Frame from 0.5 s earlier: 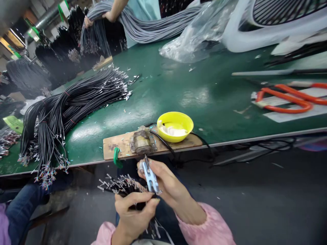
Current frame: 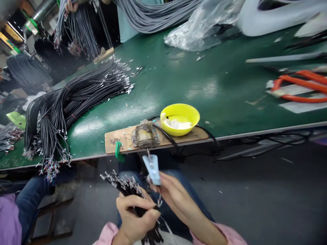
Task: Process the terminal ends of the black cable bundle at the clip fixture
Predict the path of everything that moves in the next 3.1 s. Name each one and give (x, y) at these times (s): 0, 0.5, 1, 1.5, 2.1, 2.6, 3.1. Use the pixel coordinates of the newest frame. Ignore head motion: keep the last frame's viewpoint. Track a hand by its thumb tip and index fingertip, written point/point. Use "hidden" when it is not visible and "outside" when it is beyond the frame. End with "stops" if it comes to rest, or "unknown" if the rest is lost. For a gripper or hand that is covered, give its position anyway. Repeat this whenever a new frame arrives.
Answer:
short black cable bundle: (139, 208) (139, 240) (112, 226) (97, 231) (98, 224) (96, 217) (92, 206)
left hand: (157, 209)/(158, 214) (147, 221)/(148, 232) (90, 209)/(100, 214) (84, 190)/(85, 200) (89, 186)/(88, 193) (90, 183)/(90, 189) (88, 179)/(86, 184)
right hand: (154, 173)/(153, 184) (147, 211)/(150, 221) (129, 223)/(125, 225) (105, 231)/outside (109, 218)/(117, 231) (103, 218)/(110, 223) (96, 211)/(102, 216)

